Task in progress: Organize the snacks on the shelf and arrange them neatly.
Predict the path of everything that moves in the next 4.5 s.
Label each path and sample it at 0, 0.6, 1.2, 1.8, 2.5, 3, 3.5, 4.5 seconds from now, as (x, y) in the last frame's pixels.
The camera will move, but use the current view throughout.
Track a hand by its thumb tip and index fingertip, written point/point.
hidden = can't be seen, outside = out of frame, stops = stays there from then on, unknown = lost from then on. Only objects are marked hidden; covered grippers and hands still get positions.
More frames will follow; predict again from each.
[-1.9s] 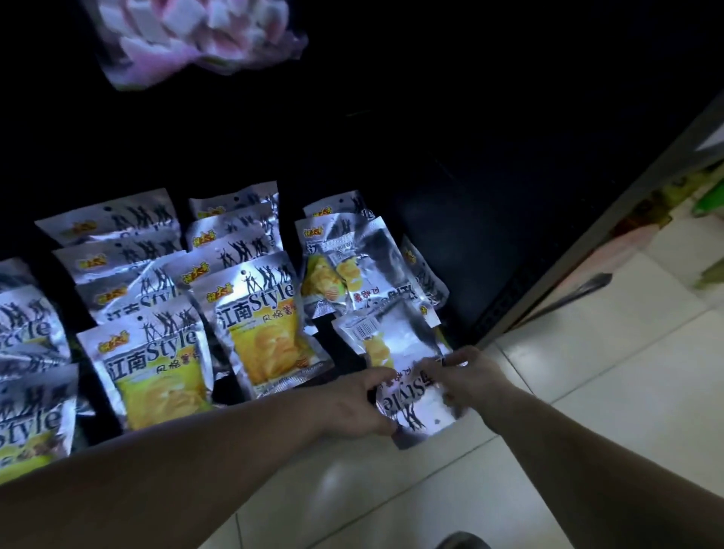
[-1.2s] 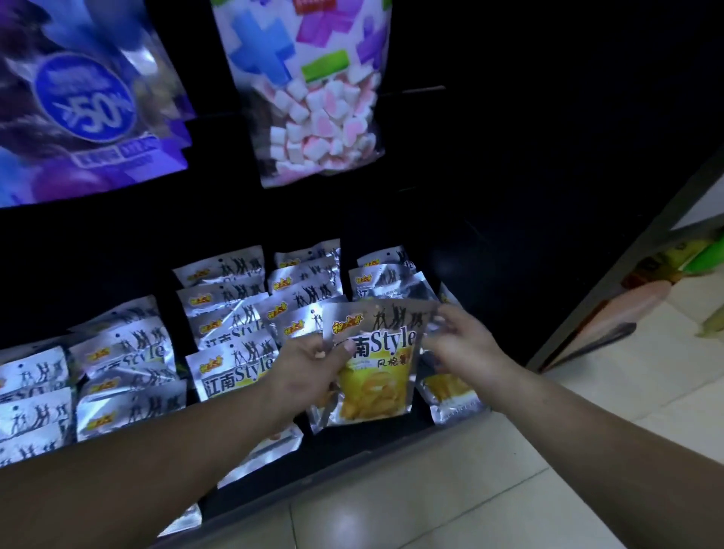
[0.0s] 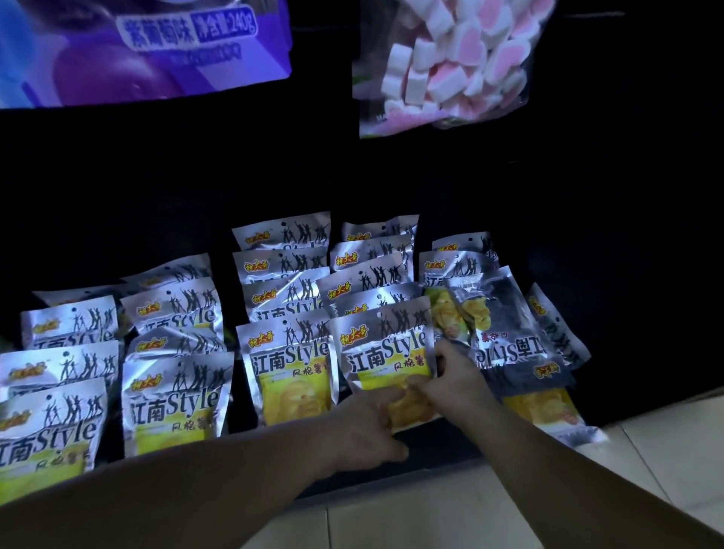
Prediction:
silver and yellow chip packet: (387, 364) (396, 371) (399, 381) (401, 377) (402, 396) (414, 393) stops
silver and yellow chip packet: (503, 331) (503, 331) (503, 331) (503, 331) (503, 331) (515, 342) (496, 333) (520, 320)
left hand: (410, 452)/(403, 390) (406, 442)/(401, 375) (395, 456)/(393, 380) (333, 490)/(335, 423) (346, 428)/(346, 368) (514, 408)/(498, 338) (498, 351)/(492, 327) (523, 307)/(503, 307)
right hand: (407, 377)/(425, 369) (426, 371)/(431, 384) (425, 369)/(438, 378) (353, 431)/(354, 399) (377, 383)/(376, 354) (566, 378)/(562, 376) (535, 333)/(523, 334) (586, 262)/(595, 231)

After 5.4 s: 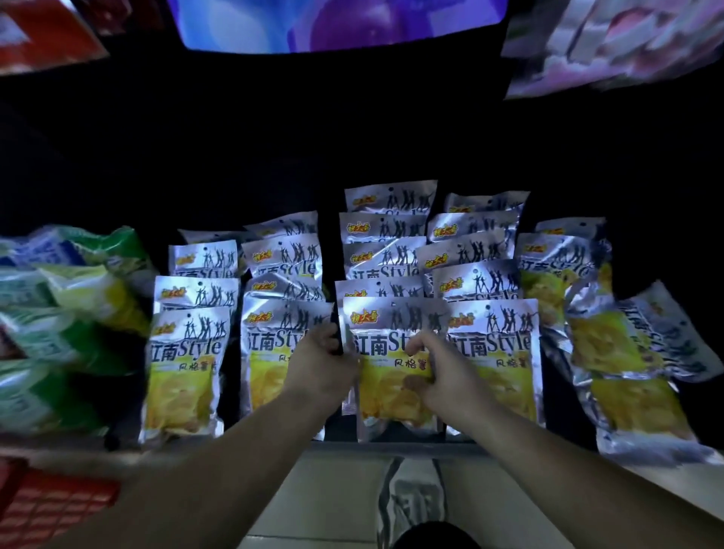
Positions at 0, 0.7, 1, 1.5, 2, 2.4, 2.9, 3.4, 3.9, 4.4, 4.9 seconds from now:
silver and yellow chip packet: (394, 364) (417, 334) stops
silver and yellow chip packet: (633, 337) (633, 337) (633, 337) (633, 337) (677, 330) (673, 333) (692, 362) (721, 346) (720, 353) (673, 336) outside
silver and yellow chip packet: (639, 413) (639, 413) (639, 413) (651, 418) outside outside outside outside outside outside outside
left hand: (348, 351)/(350, 344) (434, 389)/(450, 364) (605, 368)/(599, 344) (643, 401)/(623, 351) (687, 422)/(701, 374) (638, 356)/(661, 347) (663, 414)/(666, 403) outside outside (710, 314)/(718, 323) outside
right hand: (403, 376)/(408, 355) (472, 336)/(464, 313) (634, 347)/(627, 348) (680, 392)/(666, 390) (696, 386)/(698, 357) outside outside outside outside (719, 371)/outside outside

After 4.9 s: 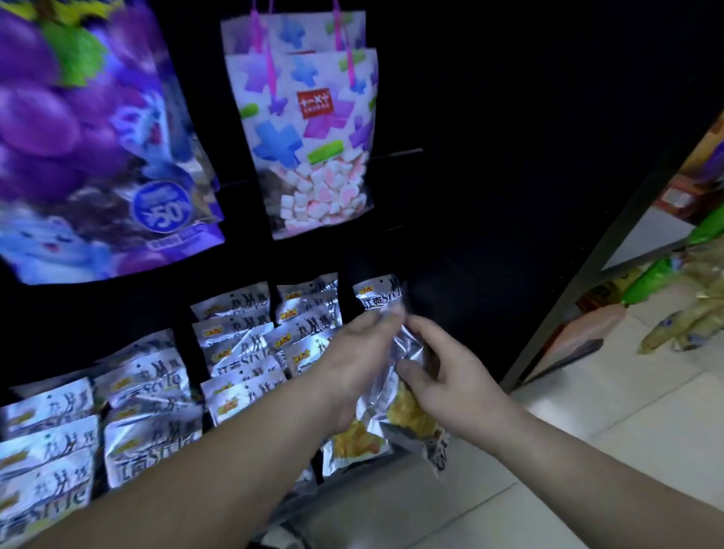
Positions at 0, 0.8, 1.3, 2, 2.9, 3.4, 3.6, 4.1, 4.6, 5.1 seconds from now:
silver and yellow chip packet: (387, 351) (353, 330) (407, 310) (408, 352) (398, 409) (390, 422) (384, 431) (414, 428) (426, 411) (427, 415)
silver and yellow chip packet: (413, 408) (458, 400) (453, 389) (450, 375) (440, 370) (444, 391) (456, 412) (453, 349) (475, 398) (465, 335)
left hand: (404, 308)/(415, 322) (330, 289)/(338, 310) (440, 324)/(459, 321) (433, 367)/(447, 311) (401, 348)/(385, 354) (383, 355)/(365, 358) (418, 383)/(402, 380) (406, 357)/(389, 360) (438, 384)/(426, 382) (421, 339)/(403, 338)
right hand: (399, 359)/(393, 312) (456, 332)/(467, 329) (445, 325)/(438, 308) (451, 350)/(441, 318) (451, 353)/(449, 331) (444, 379)/(460, 375) (438, 377)/(459, 370) (476, 362)/(492, 352) (448, 370)/(483, 356) (440, 363)/(485, 336)

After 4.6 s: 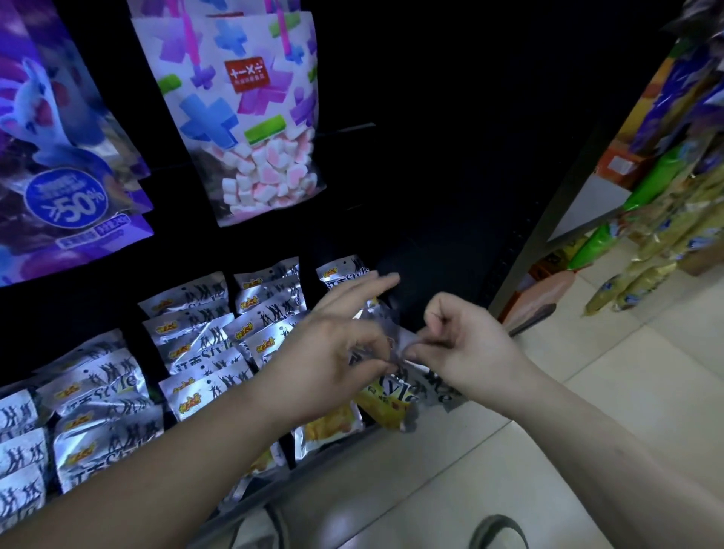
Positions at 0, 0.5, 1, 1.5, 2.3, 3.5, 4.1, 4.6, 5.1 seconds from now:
silver and yellow chip packet: (385, 391) (385, 394) (357, 395) (348, 375) (410, 357) (385, 364) (403, 403) (377, 348) (390, 348)
silver and yellow chip packet: (430, 374) (417, 315) (409, 364) (424, 365) (443, 277) (437, 262) (416, 320) (385, 281) (401, 283)
left hand: (394, 364)/(382, 363) (375, 321)/(357, 321) (359, 330)/(345, 287) (367, 312)/(349, 283) (392, 330)/(373, 341) (368, 311)/(358, 313) (376, 369)/(386, 356) (353, 326)/(353, 312) (365, 329)/(367, 315)
right hand: (404, 349)/(436, 333) (392, 344)/(437, 314) (437, 316)/(461, 311) (433, 321)/(443, 291) (435, 302)/(431, 295) (427, 308)/(426, 286) (428, 354)/(405, 340) (375, 321)/(386, 314) (381, 326)/(395, 311)

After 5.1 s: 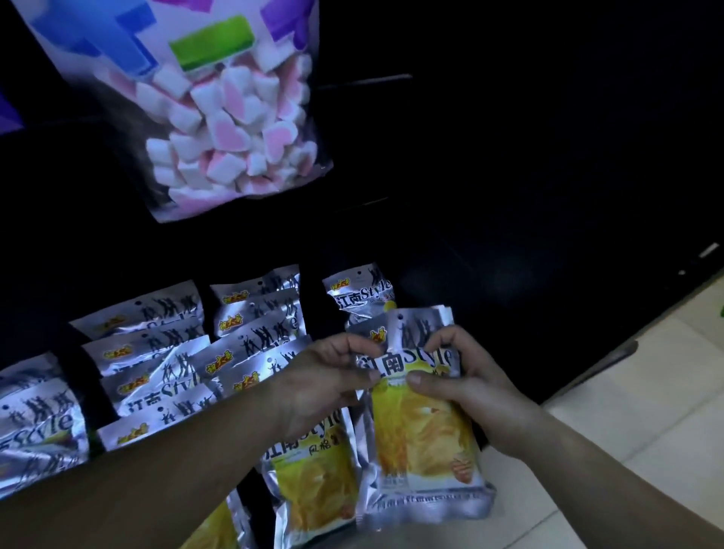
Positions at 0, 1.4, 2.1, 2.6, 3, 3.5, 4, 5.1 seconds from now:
silver and yellow chip packet: (419, 419) (418, 376) (441, 322) (455, 387) (487, 475) (480, 455) (480, 451) (451, 403)
silver and yellow chip packet: (439, 317) (450, 300) (450, 290) (443, 309) (452, 341) (454, 338) (460, 332) (445, 293)
silver and yellow chip packet: (361, 374) (361, 374) (361, 374) (361, 374) (376, 401) (372, 391) (374, 381) (360, 293)
silver and yellow chip packet: (362, 294) (365, 280) (399, 366) (419, 381) (427, 426) (421, 407) (425, 404) (398, 355)
left hand: (380, 381)/(384, 361) (355, 306)/(357, 279) (397, 338)/(390, 315) (432, 401)/(460, 351) (362, 346)/(377, 341) (362, 355)/(365, 351) (365, 338)/(367, 328) (358, 288)/(349, 273)
right hand: (406, 384)/(427, 359) (416, 341)/(425, 313) (432, 332)/(419, 314) (436, 336)/(432, 325) (454, 401)/(434, 351) (452, 392)/(443, 340) (454, 385)/(448, 335) (442, 332)/(431, 304)

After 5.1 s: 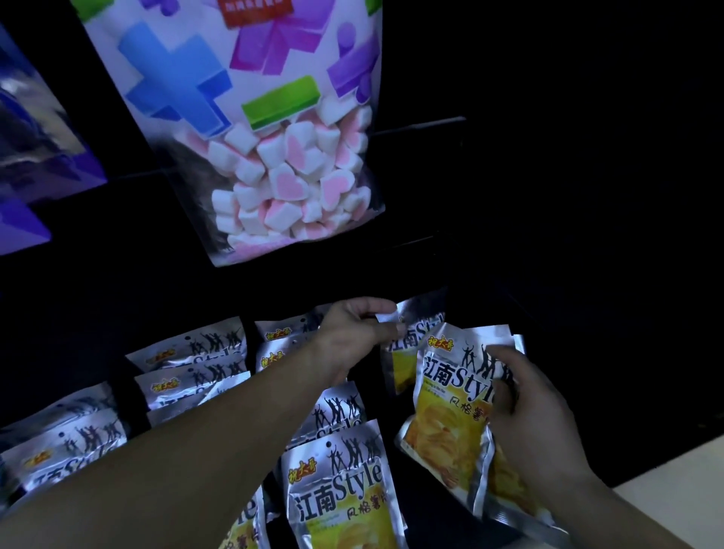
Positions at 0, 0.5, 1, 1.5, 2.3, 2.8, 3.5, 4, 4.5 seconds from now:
silver and yellow chip packet: (511, 470) (507, 473) (510, 469) (522, 466) (490, 392) (445, 364) (432, 366) stops
silver and yellow chip packet: (500, 340) (495, 341) (495, 336) (484, 328) (448, 350) (409, 336) (402, 335) stops
silver and yellow chip packet: (409, 340) (401, 337) (398, 328) stops
silver and yellow chip packet: (452, 413) (447, 414) (449, 410) (449, 418) (450, 424) (444, 439) (449, 439) (449, 453) (456, 449)
left hand: (403, 331)/(394, 313) (387, 322)/(383, 296) (364, 320)/(377, 302) (454, 381)/(420, 336) (417, 385)/(414, 368) (383, 367)/(384, 342) (439, 456)/(429, 408) (451, 499)/(471, 452) (464, 495)/(456, 437)
right hand: (498, 384)/(485, 352) (491, 387)/(480, 355) (490, 381)/(481, 348) (503, 378)/(488, 350) (462, 483)/(460, 400) (429, 477)/(454, 417) (455, 461)/(463, 425) (465, 458)/(460, 441) (480, 442)/(469, 435)

